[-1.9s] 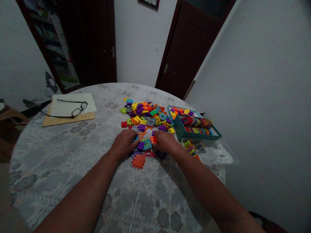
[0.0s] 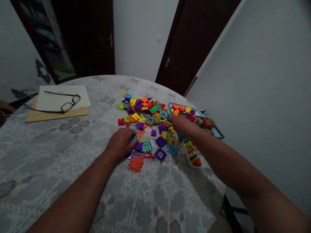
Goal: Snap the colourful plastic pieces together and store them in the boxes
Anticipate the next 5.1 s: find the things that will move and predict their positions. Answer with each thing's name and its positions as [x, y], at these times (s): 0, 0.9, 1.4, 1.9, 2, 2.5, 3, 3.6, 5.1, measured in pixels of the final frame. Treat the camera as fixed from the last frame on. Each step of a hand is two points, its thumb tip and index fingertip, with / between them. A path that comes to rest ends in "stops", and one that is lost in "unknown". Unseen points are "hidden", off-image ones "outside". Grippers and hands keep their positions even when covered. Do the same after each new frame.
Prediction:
small purple block: [163, 128] [163, 128] [163, 128] [163, 128] [163, 128] [163, 128] [158, 127] [155, 128] hidden
light blue square piece: [134, 138] [133, 137] [130, 130] [128, 129] [128, 129] [131, 133] [132, 132] [131, 133] [129, 135]
left hand: [137, 139]/[137, 135] [135, 138]/[136, 131] [133, 132]/[132, 127] [132, 130]/[131, 127] [132, 130]/[131, 127] [136, 134]/[134, 130] [136, 134]/[134, 130] stops
right hand: [173, 127]/[171, 126] [157, 135]/[154, 131] [151, 134]/[151, 129] [136, 150]/[140, 147] [135, 152]/[138, 148] [163, 126]/[164, 119] [163, 129]/[163, 126] [154, 132]/[156, 128] [183, 106]/[187, 106]

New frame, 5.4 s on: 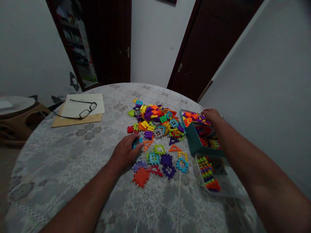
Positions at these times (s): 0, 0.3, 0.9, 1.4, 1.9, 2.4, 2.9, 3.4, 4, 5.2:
light blue square piece: [137, 142] [138, 138] [131, 146] [135, 150] [147, 158] [146, 161] hidden hidden hidden hidden
orange solid square piece: [141, 177] [141, 177] [150, 158] [166, 159] [160, 164] [150, 167] [143, 154] [145, 161] stops
grey square piece: hidden hidden hidden hidden hidden [150, 174] [152, 165] [152, 168] [157, 163] [139, 157]
purple solid square piece: [139, 166] [139, 166] [139, 166] [139, 166] [139, 166] [139, 166] [139, 166] [139, 166] [139, 166] [152, 174]
left hand: [142, 143]/[141, 137] [142, 140]/[141, 136] [134, 137]/[133, 141] [140, 158]/[139, 142] [147, 157]/[149, 150] [147, 164]/[148, 161] [142, 154]/[142, 151] [145, 161]/[144, 157] stops

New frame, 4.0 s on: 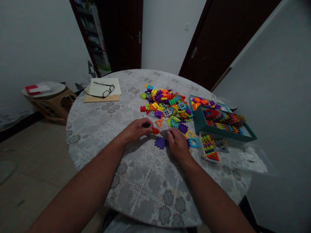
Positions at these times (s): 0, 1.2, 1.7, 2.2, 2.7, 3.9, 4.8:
orange solid square piece: [155, 131] [155, 132] [154, 132] [156, 134] [160, 139] [158, 140] [157, 140]
grey square piece: [164, 134] [149, 128] [150, 128] [150, 129] [158, 133] [157, 135] [157, 136]
purple solid square piece: [160, 143] [159, 144] [159, 147] [164, 142] [162, 134] [159, 134] [156, 134]
left hand: [153, 131]/[152, 129] [154, 132]/[154, 130] [155, 133]/[153, 131] [155, 134]/[154, 132] [157, 138]/[159, 133] [157, 141]/[158, 137] [158, 142]/[156, 140]
right hand: [168, 133]/[165, 133] [160, 151]/[159, 143] [159, 154]/[161, 145] [167, 142]/[167, 141] [168, 137]/[163, 135] [174, 139]/[170, 135] [178, 148]/[178, 141]

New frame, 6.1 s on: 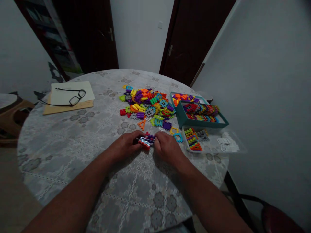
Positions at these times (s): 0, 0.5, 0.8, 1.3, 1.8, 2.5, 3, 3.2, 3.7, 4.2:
orange solid square piece: [144, 146] [143, 144] [145, 146] [145, 143] [146, 143] [146, 144] [147, 145] [148, 145] [211, 110] [214, 116]
purple square window piece: [151, 138] [145, 137] [145, 137] [145, 136] [146, 137] [146, 137] [148, 138] [149, 139] hidden hidden
left hand: [144, 146]/[147, 141] [143, 145]/[149, 135] [144, 145]/[149, 136] [145, 144]/[149, 134] [145, 144]/[148, 131] [144, 144]/[148, 131] [145, 145]/[149, 129] [145, 146]/[150, 131] [145, 146]/[150, 133] [145, 147]/[149, 135]
right hand: [156, 138]/[154, 141] [149, 142]/[146, 142] [149, 141]/[145, 138] [147, 148]/[143, 133] [144, 145]/[145, 135] [142, 146]/[144, 136] [147, 146]/[149, 141] [147, 146]/[150, 141] [209, 110]/[213, 112] [215, 116]/[217, 119]

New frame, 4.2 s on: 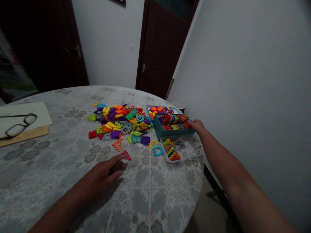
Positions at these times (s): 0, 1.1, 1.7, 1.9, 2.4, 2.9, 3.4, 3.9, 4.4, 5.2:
dark purple solid square piece: [145, 140] [145, 140] [145, 140] [145, 140] [139, 148] [132, 158] [134, 148] [124, 158] [118, 155] [106, 152]
light blue square window piece: [136, 139] [136, 139] [136, 139] [136, 139] [136, 139] [122, 166] [119, 168] [112, 161] [112, 158] [98, 151]
light blue square frame piece: [157, 151] [157, 151] [157, 151] [157, 151] [157, 151] [157, 151] [157, 151] [157, 151] [157, 151] [142, 148]
left hand: [122, 172]/[127, 156] [122, 174]/[128, 160] [121, 171]/[129, 161] [119, 166]/[125, 160] [115, 163]/[121, 157] [115, 164]/[119, 158] [115, 162]/[119, 153] [113, 155]/[113, 151] [115, 154]/[113, 152] [107, 151]/[105, 147]
right hand: [188, 124]/[190, 126] [188, 123]/[192, 121] [176, 125]/[173, 121] [148, 149]/[143, 141] [142, 146]/[138, 136] [131, 163]/[124, 157] [135, 139]/[131, 144] [125, 162]/[121, 157] [120, 159]/[115, 146] [145, 153]/[139, 152]

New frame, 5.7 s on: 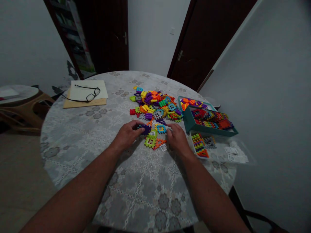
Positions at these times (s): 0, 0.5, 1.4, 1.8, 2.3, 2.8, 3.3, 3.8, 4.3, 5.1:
dark purple solid square piece: [144, 129] [147, 132] [148, 131] [152, 136] [144, 126] [149, 132] [151, 134] [147, 128] [144, 123] [152, 138]
light blue square window piece: hidden hidden hidden hidden [139, 123] [143, 130] [146, 131] [143, 125] [139, 122] [150, 137]
light blue square frame piece: [161, 129] [160, 130] [163, 127] [154, 130] [140, 121] [147, 128] [148, 129] [144, 123] [140, 120] [150, 135]
lime green square window piece: [152, 135] hidden hidden hidden [152, 134] [155, 129] [151, 127] [145, 121] [142, 117] [150, 133]
lime green square lattice piece: [150, 142] [150, 142] [150, 142] [150, 142] [150, 142] [150, 142] [150, 142] [148, 138] [154, 130] [150, 131]
left hand: [146, 129]/[145, 127] [147, 132]/[147, 128] [146, 132]/[147, 128] [149, 136]/[150, 132] [143, 126]/[143, 118] [147, 133]/[148, 128] [149, 135]/[150, 129] [145, 129]/[145, 124] [143, 126]/[141, 120] [148, 139]/[151, 132]
right hand: [169, 130]/[165, 125] [165, 133]/[163, 130] [164, 130]/[169, 134] [158, 137]/[158, 138] [154, 137]/[155, 131] [159, 133]/[161, 132] [156, 134]/[158, 132] [153, 139]/[151, 132] [156, 134]/[155, 136] [157, 136]/[150, 131]

